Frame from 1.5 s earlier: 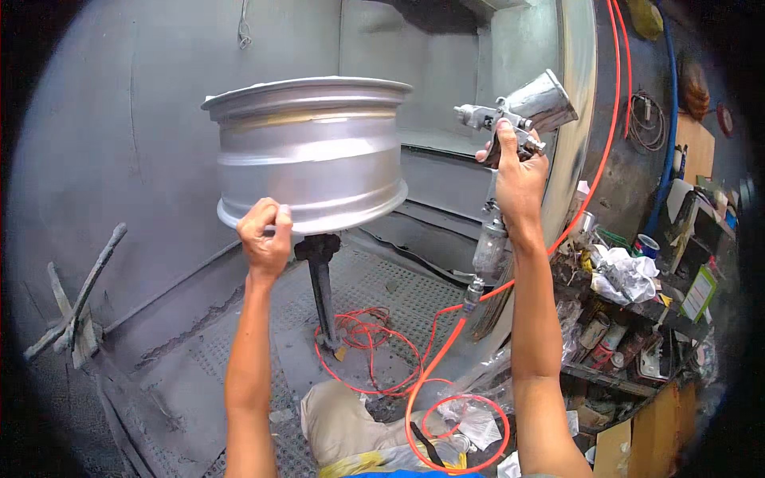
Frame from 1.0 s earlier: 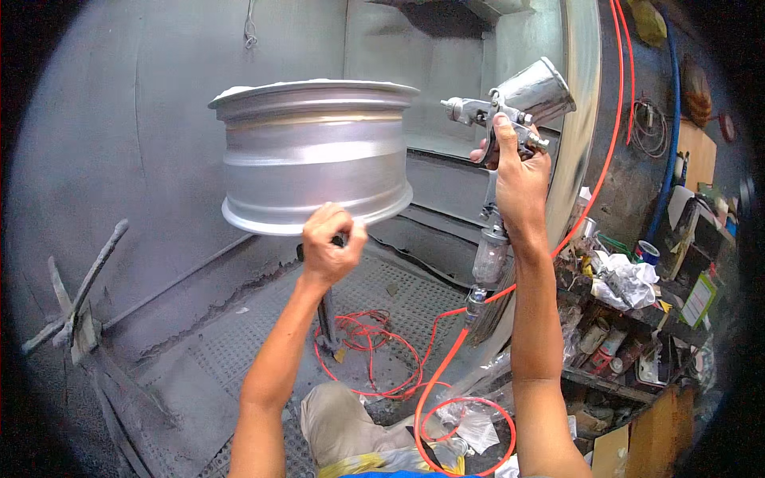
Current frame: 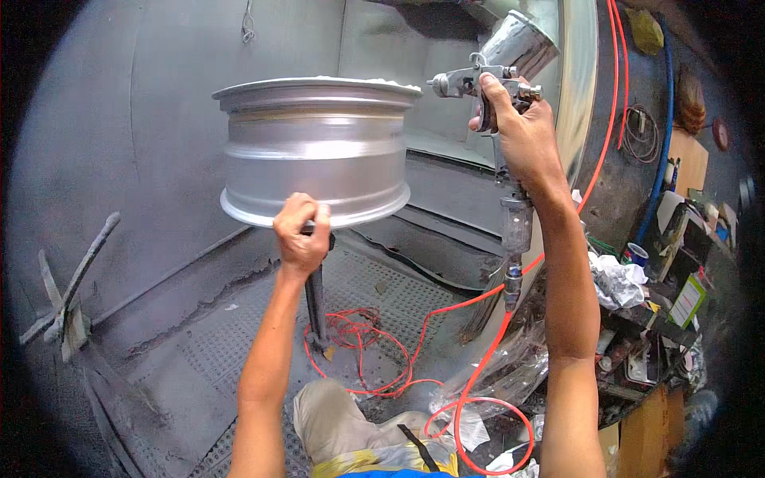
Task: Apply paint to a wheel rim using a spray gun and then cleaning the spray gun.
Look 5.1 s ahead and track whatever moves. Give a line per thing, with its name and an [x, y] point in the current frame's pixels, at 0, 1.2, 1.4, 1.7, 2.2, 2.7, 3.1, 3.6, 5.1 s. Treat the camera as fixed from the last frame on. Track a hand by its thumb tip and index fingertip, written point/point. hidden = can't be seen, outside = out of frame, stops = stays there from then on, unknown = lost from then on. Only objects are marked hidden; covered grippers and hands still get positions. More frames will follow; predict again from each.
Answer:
metal spray gun with paint cup: [493, 81] [479, 78] [475, 76] [488, 88] [496, 126] [498, 119] [508, 125] [492, 118] [504, 125]
left hand: [321, 207]/[316, 222] [397, 213]/[391, 221] [406, 218]/[398, 224] [323, 199]/[319, 215] [344, 216]/[338, 227] [383, 216]/[370, 228] [395, 216]/[379, 227] [402, 216]/[388, 227] [370, 221]/[357, 232]
right hand: [483, 76]/[482, 100] [470, 73]/[466, 96] [470, 70]/[464, 93] [494, 89]/[483, 115] [487, 131]/[477, 139] [488, 124]/[479, 132] [503, 128]/[494, 137] [502, 126]/[487, 142] [494, 131]/[489, 141]

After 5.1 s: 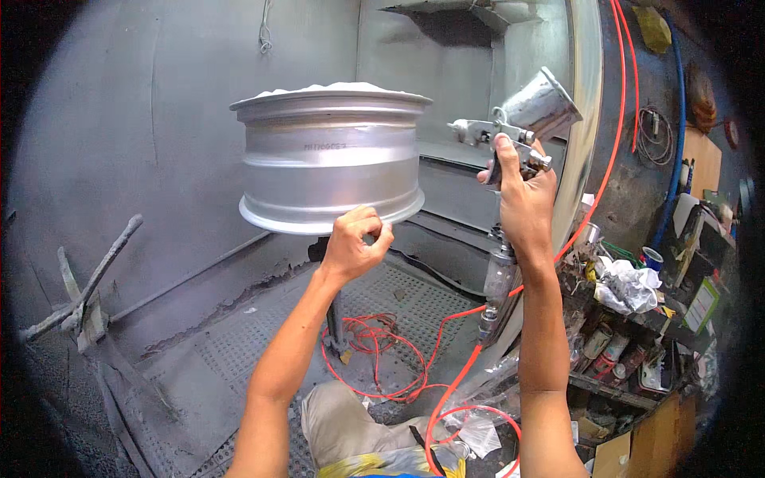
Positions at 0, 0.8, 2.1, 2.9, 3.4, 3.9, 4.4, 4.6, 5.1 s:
silver wheel rim masked with newspaper: [331, 158] [331, 160] [338, 121] [339, 121] [333, 167] [339, 139] [341, 132] [341, 131] [343, 122]
metal spray gun with paint cup: [512, 131] [524, 111] [511, 205] [499, 100] [493, 100] [487, 95] [494, 65] stops
left hand: [387, 226]/[374, 236] [421, 222]/[406, 231] [570, 313]/[566, 315] [257, 94]/[254, 99] [343, 133]/[331, 133] [380, 130]/[383, 124] [374, 138]/[376, 135] [375, 136]/[374, 134] [372, 135]/[370, 133]
right hand: [502, 138]/[498, 148] [516, 111]/[510, 126] [516, 221]/[504, 219] [490, 90]/[487, 107] [480, 88]/[485, 105] [465, 83]/[477, 99] [468, 51]/[482, 67] [458, 48]/[474, 65] [463, 53]/[478, 68]

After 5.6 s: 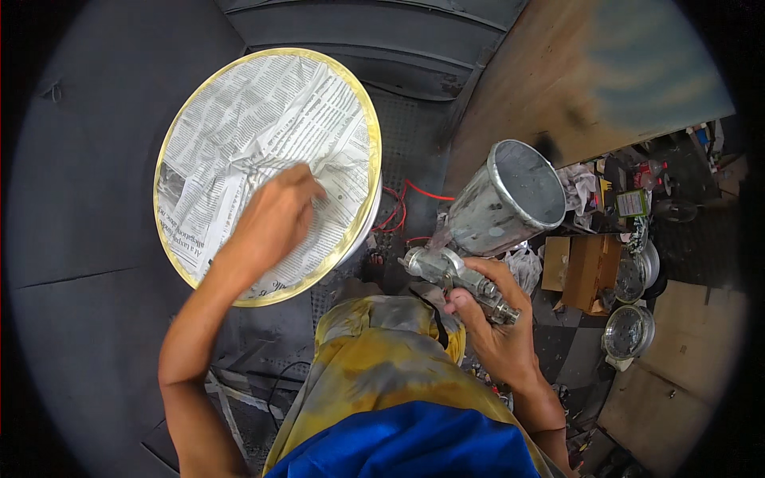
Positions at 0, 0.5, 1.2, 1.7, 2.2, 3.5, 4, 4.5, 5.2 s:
silver wheel rim masked with newspaper: [269, 177] [267, 179] [270, 180] [272, 158] [277, 165] [283, 179] [277, 183] stops
metal spray gun with paint cup: [478, 250] [465, 254] [473, 253] [469, 213] [448, 188] [436, 197] [433, 202] [430, 207] [433, 214]
left hand: [311, 210]/[316, 201] [316, 253]/[324, 248] [309, 264]/[320, 254] [276, 274]/[290, 265] [222, 260]/[225, 262] [191, 158]/[190, 161] [205, 123]/[209, 123] [229, 100]/[237, 97] [287, 87]/[300, 83]
right hand: [451, 296]/[461, 268] [439, 301]/[450, 270] [445, 296]/[457, 269] [439, 262]/[452, 229] [424, 232]/[435, 203] [411, 235]/[424, 211] [408, 239]/[422, 214] [400, 244]/[416, 222] [404, 250]/[421, 229]

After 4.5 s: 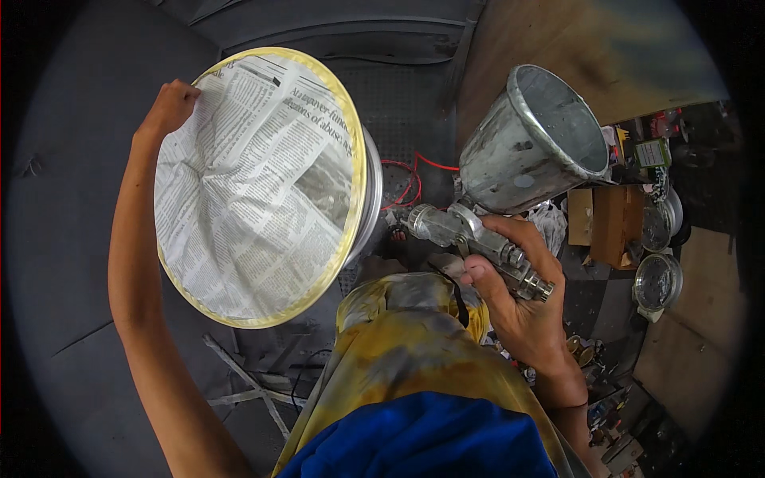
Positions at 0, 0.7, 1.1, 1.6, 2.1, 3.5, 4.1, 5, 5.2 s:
silver wheel rim masked with newspaper: [265, 188] [264, 185] [262, 181] [277, 163] [292, 150] [286, 147] [293, 139] [292, 145] [288, 151]
metal spray gun with paint cup: [497, 207] [504, 217] [515, 215] [568, 195] [566, 213] [542, 240] [543, 240] [568, 226] [570, 222]
left hand: [188, 96]/[198, 90] [255, 61]/[271, 54] [300, 83]/[323, 75] [340, 130]/[382, 123] [334, 179]/[364, 156] [368, 270]/[361, 248] [373, 264]/[366, 246] [316, 263]/[325, 254] [268, 259]/[284, 241]
right hand: [462, 265]/[478, 228] [470, 275]/[486, 238] [490, 268]/[498, 233] [542, 247]/[552, 212] [545, 270]/[551, 232] [527, 302]/[529, 265] [528, 299]/[527, 266] [542, 291]/[551, 249] [548, 284]/[558, 243]

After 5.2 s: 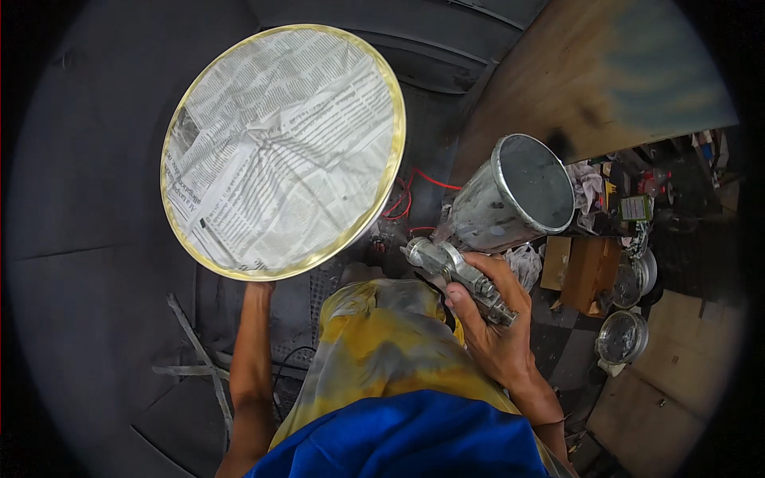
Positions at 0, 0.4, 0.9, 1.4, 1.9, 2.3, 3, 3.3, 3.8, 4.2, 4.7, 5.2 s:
silver wheel rim masked with newspaper: [283, 153] [284, 157] [287, 162] [284, 167] [276, 167] [280, 175] stops
metal spray gun with paint cup: [478, 245] [487, 242] [487, 238] [483, 244] [482, 250] [467, 268] [482, 305] [485, 301] [483, 297] [469, 299] [466, 298] [472, 284]
left hand: [245, 242]/[263, 230] [234, 234]/[251, 224] [263, 252]/[281, 243] [221, 230]/[237, 223] [233, 246]/[248, 241] [373, 305]/[376, 292] [474, 345]/[487, 332] [489, 347]/[492, 334] [497, 346]/[496, 336] [495, 347]/[497, 335] [476, 352]/[478, 338] [477, 334]/[476, 323]
right hand: [449, 295]/[463, 261] [455, 287]/[471, 253] [457, 280]/[473, 250] [454, 284]/[469, 254] [452, 283]/[468, 262] [453, 304]/[459, 280] [476, 336]/[477, 317] [482, 331]/[479, 318] [476, 328]/[473, 302] [463, 326]/[459, 304] [463, 327]/[460, 309] [463, 311]/[464, 292]

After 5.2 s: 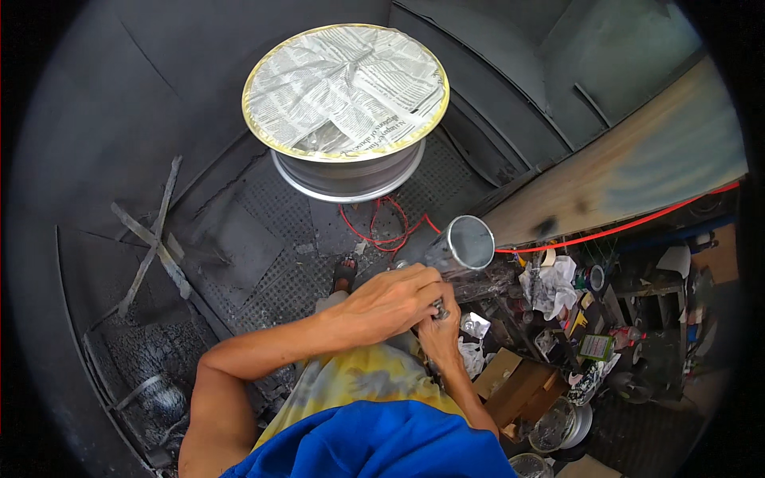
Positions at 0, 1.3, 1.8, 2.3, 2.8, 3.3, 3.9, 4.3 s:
silver wheel rim masked with newspaper: [347, 110] [345, 110] [345, 110] [346, 108] [348, 109] [348, 110] [337, 115] [318, 118]
metal spray gun with paint cup: [440, 275] [454, 266] [507, 253] [467, 252] [471, 249] [491, 239] [468, 232] [458, 234]
left hand: [426, 308]/[433, 294] [262, 177]/[275, 147] [256, 176]/[272, 146] [238, 162]/[259, 136] [224, 134]/[246, 118] [223, 117]/[248, 104] [244, 68]/[263, 67] [303, 29]/[310, 35]
right hand: [418, 297]/[428, 280] [430, 290]/[439, 272] [479, 267]/[491, 252] [438, 275]/[450, 258] [447, 266]/[458, 251] [466, 249]/[476, 240] [441, 244]/[459, 230] [429, 240]/[452, 229]

